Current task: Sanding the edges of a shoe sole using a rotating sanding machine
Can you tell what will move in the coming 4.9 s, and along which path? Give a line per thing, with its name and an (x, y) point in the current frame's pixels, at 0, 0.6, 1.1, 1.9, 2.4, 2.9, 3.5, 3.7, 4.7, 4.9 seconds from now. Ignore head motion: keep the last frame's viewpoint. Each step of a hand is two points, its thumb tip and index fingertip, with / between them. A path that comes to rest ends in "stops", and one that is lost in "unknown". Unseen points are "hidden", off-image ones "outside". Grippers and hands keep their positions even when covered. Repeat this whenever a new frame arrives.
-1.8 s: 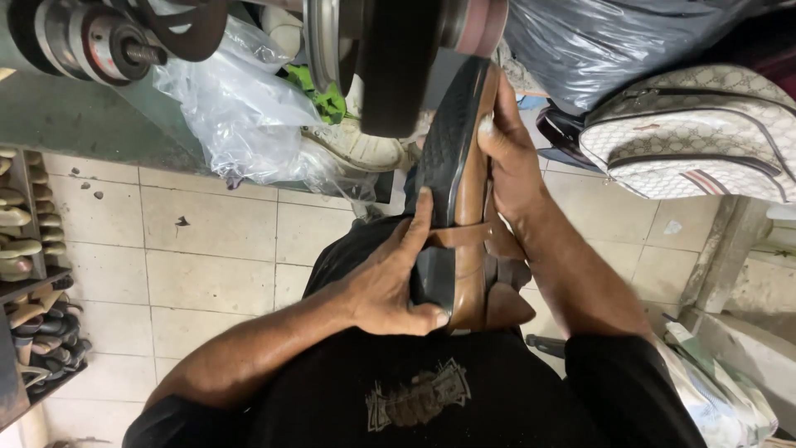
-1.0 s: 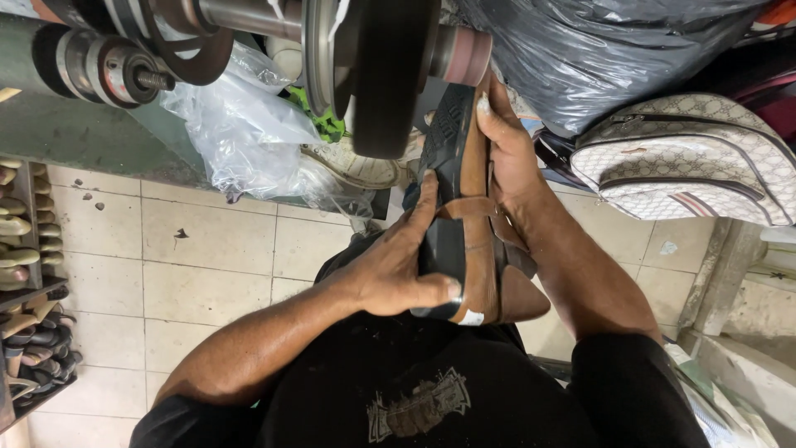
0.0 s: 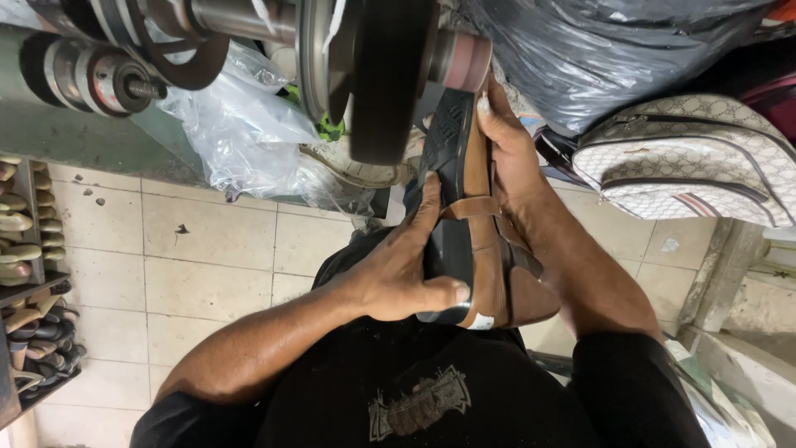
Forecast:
brown leather shoe with black sole: (473, 208) (472, 203) (481, 179) (451, 233) (467, 207) (470, 200) (475, 192) (470, 207) (476, 330) (481, 347)
left hand: (466, 289)/(429, 176) (464, 277)/(428, 169) (479, 214)/(454, 143) (426, 339)/(410, 210) (450, 279)/(423, 173) (464, 268)/(429, 163) (463, 246)/(435, 155) (461, 274)/(429, 171) (409, 345)/(433, 280) (428, 354)/(436, 291)
right hand: (475, 109)/(473, 66) (478, 103)/(476, 69) (485, 69)/(457, 70) (470, 148)/(474, 97) (472, 102)/(469, 64) (478, 100)/(474, 65) (480, 85)/(459, 66) (477, 103)/(472, 68) (480, 355)/(603, 302) (469, 397)/(580, 342)

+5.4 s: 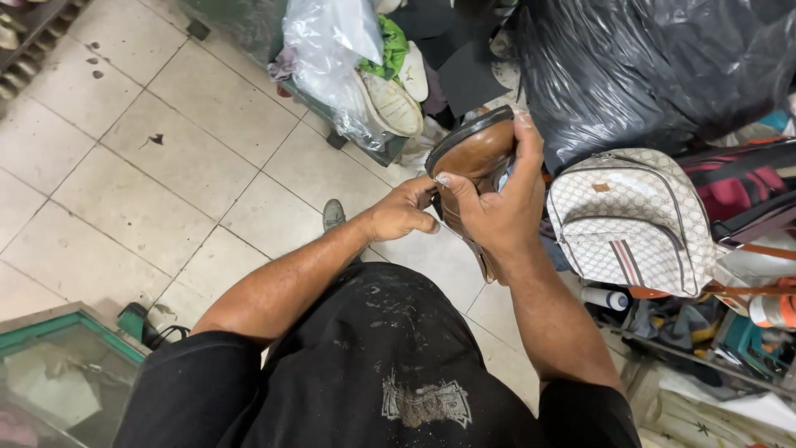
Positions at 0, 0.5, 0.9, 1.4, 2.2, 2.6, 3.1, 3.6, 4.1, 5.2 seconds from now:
brown leather shoe with black sole: (473, 162) (470, 155) (484, 104) (518, 41) (524, 26) (521, 30) (522, 32) (522, 32) (516, 38) (522, 34)
left hand: (439, 226)/(463, 179) (423, 159)/(458, 163) (465, 102)/(477, 100) (498, 45)/(507, 31) (504, 69)/(512, 11) (498, 71)/(510, 16) (504, 66)/(518, 12) (506, 75)/(519, 19) (495, 73)/(514, 15) (505, 67)/(519, 13)
right hand: (442, 174)/(525, 116) (442, 170)/(504, 112) (442, 125)/(519, 66) (480, 54)/(545, 15) (488, 39)/(553, 2) (489, 44)/(550, 6) (488, 50)/(548, 22) (493, 54)/(550, 14) (505, 60)/(544, 18) (515, 37)/(551, 4)

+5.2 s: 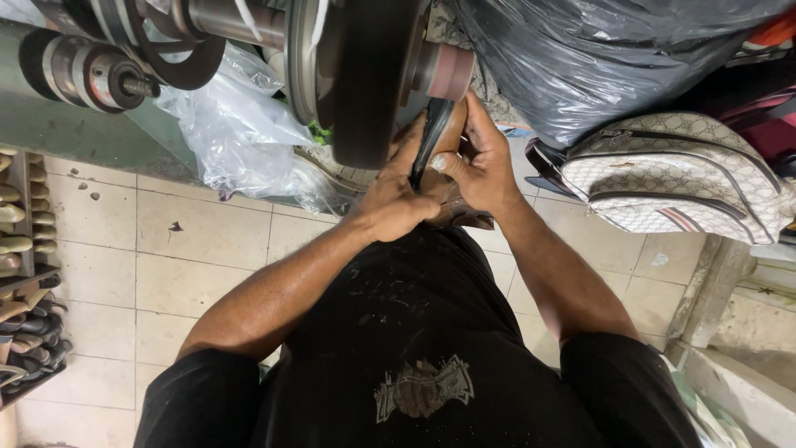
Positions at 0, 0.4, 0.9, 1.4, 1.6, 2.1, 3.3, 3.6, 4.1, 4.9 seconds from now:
brown leather shoe with black sole: (442, 147) (441, 152) (444, 144) (445, 154) (444, 152) (446, 147) (447, 158) (424, 205) (421, 265) (490, 342)
left hand: (437, 205)/(428, 115) (438, 212)/(428, 114) (440, 197)/(429, 109) (439, 216)/(426, 118) (442, 212)/(427, 116) (448, 191)/(439, 103) (444, 223)/(425, 127) (444, 242)/(425, 175) (424, 323)/(413, 262) (476, 414)/(460, 330)
right hand: (435, 158)/(464, 83) (439, 170)/(466, 98) (437, 151)/(466, 77) (439, 171)/(469, 97) (439, 168)/(468, 93) (443, 147)/(468, 79) (440, 177)/(460, 101) (407, 235)/(447, 183) (442, 252)/(460, 215) (487, 354)/(480, 364)

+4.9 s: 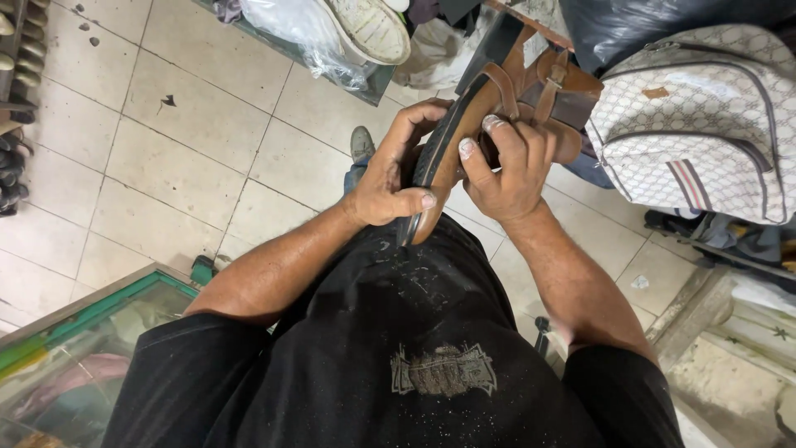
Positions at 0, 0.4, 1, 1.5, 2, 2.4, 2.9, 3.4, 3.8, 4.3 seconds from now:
brown leather shoe with black sole: (479, 118) (442, 74) outside outside (395, 4) outside outside outside (250, 1) (133, 124)
left hand: (436, 203)/(446, 110) (393, 105)/(415, 55) outside outside outside outside outside (260, 17)/outside (209, 156)/(144, 69) (184, 250)/(68, 215)
right hand: (469, 146)/(459, 141) (453, 77)/(448, 76) outside outside (401, 26)/(406, 7) outside outside outside (296, 10)/outside (206, 144)/(155, 50)

